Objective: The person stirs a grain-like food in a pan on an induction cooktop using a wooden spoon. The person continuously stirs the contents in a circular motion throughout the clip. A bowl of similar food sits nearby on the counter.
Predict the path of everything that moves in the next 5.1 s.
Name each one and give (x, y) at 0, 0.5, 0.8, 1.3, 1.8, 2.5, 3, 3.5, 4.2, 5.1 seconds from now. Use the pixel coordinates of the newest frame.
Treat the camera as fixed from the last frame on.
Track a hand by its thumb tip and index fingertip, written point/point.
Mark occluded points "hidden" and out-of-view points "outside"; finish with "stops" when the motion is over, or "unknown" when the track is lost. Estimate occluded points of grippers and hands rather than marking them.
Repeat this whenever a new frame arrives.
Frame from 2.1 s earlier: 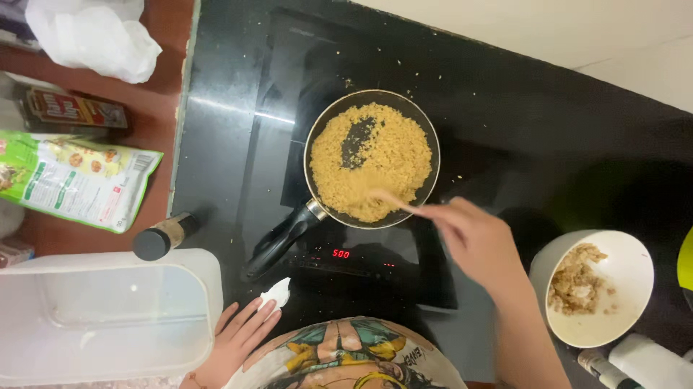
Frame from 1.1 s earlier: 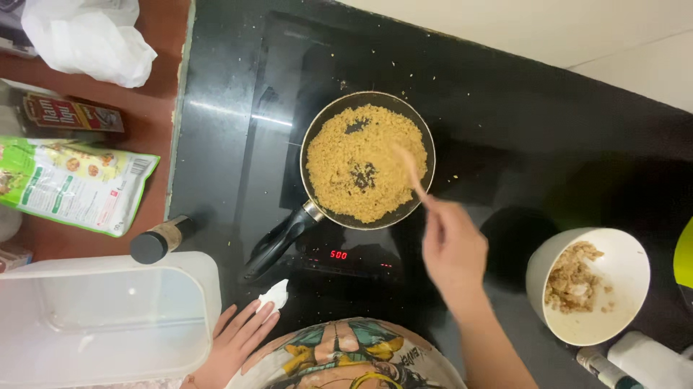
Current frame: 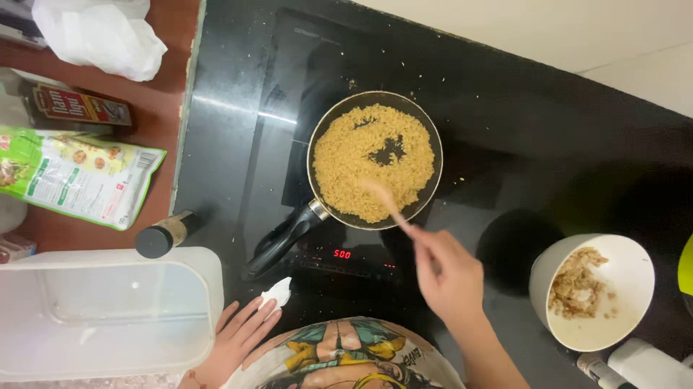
wooden spoon: (396, 215) (419, 187) (373, 213) (392, 165) (407, 193) (422, 193) (361, 216) (388, 187) (391, 210) (387, 185)
right hand: (422, 248)/(407, 233) (432, 213)/(427, 204) (405, 238)/(393, 226) (413, 192)/(404, 181) (433, 219)/(423, 208) (441, 224)/(436, 213) (391, 243)/(383, 232) (413, 218)/(405, 210) (417, 238)/(409, 228) (419, 203)/(405, 195)

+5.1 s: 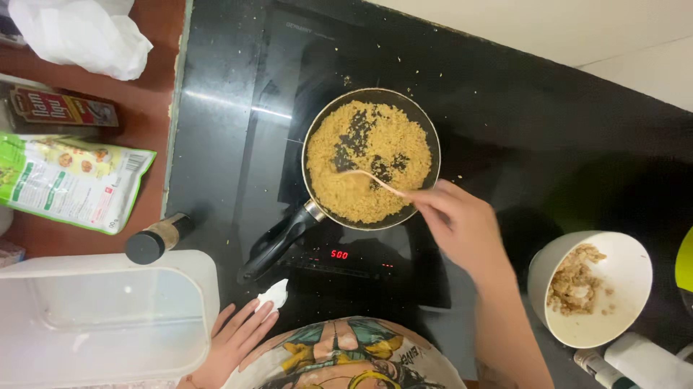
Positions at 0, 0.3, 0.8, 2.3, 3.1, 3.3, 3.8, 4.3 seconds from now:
wooden spoon: (386, 186) (415, 192) (381, 212) (401, 202) (436, 196) (418, 207) (433, 155) (400, 220)
left hand: (253, 336)/(276, 314) (255, 338)/(275, 314) (254, 339)/(276, 314) (253, 338)/(275, 313) (253, 339)/(276, 314) (254, 338)/(276, 314) (254, 338)/(277, 314) (265, 352)/(278, 322)
right hand: (418, 204)/(405, 196) (444, 212)/(430, 204) (405, 235)/(394, 225) (423, 231)/(413, 223) (465, 211)/(450, 206) (443, 217)/(431, 212) (453, 179)/(442, 167) (421, 243)/(412, 233)

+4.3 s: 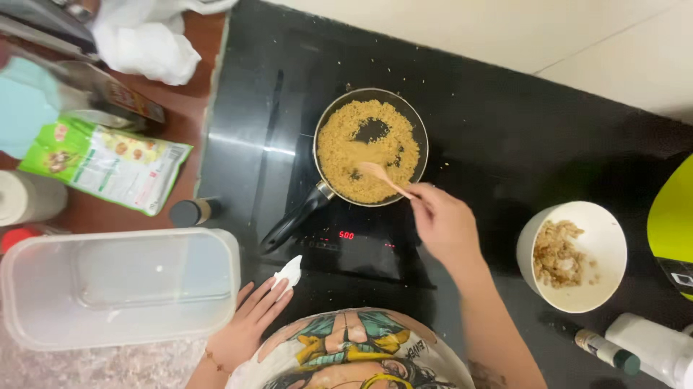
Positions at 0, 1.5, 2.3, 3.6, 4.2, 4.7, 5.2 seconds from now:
wooden spoon: (394, 186) outside (402, 194) (397, 179) (378, 203) (415, 175) (365, 198)
left hand: (280, 325)/(292, 294) (264, 335)/(287, 313) (243, 297)/(282, 307) (242, 290)/(282, 301) (241, 299)/(283, 309) (242, 306)/(283, 311) (237, 293)/(284, 311)
right hand: (414, 204)/(405, 197) outside (415, 227)/(406, 211) (402, 208)/(402, 198) (413, 222)/(403, 217) (450, 194)/(438, 191) (390, 229)/(386, 221)

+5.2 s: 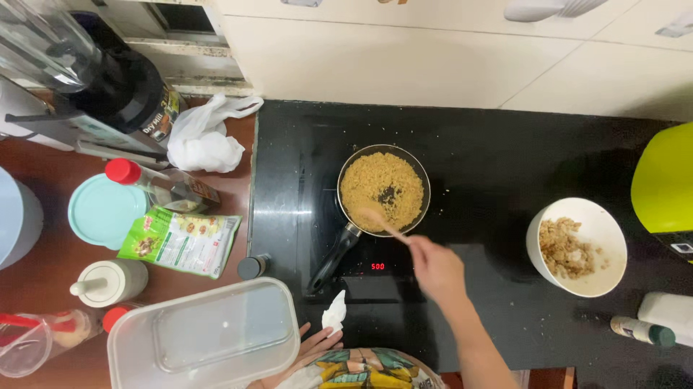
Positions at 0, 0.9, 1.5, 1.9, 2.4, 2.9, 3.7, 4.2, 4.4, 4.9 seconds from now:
wooden spoon: (388, 227) (423, 192) (400, 180) (426, 181) (392, 221) (382, 225) (386, 229) (387, 220) (398, 222) (389, 229)
left hand: (293, 333)/(338, 340) (301, 343)/(338, 342) (300, 351)/(337, 342) (297, 342)/(337, 342) (310, 368)/(338, 341) (314, 365)/(339, 342) (303, 367)/(340, 344) (315, 370)/(341, 342) (296, 345)/(340, 343) (331, 372)/(346, 340)
right hand: (414, 248)/(409, 243) (435, 213)/(430, 204) (422, 193)/(412, 187) (446, 197)/(437, 194) (418, 240)/(411, 233) (401, 250)/(397, 241) (411, 249)/(404, 241) (410, 245)/(400, 235) (420, 244)/(412, 236) (414, 249)/(407, 241)

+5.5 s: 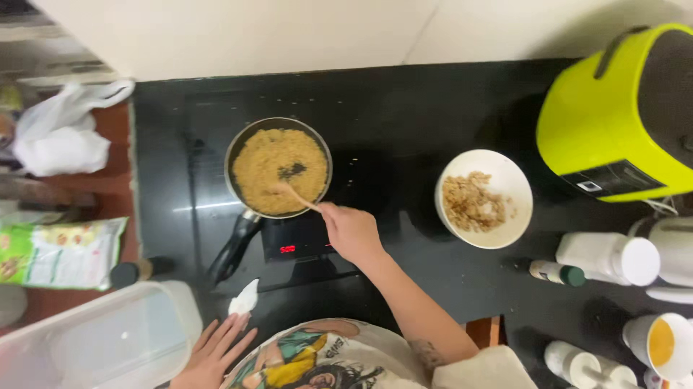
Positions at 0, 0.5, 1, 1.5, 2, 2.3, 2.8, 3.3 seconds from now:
wooden spoon: (301, 200) (295, 208) (299, 169) (268, 164) (287, 180) (312, 194) (302, 203) (292, 210)
right hand: (325, 214)/(318, 209) (328, 215)/(316, 209) (324, 178)/(317, 176) (296, 160)/(289, 164) (315, 175)/(310, 177) (341, 188)/(336, 191) (328, 208)/(323, 208) (319, 219)/(314, 212)

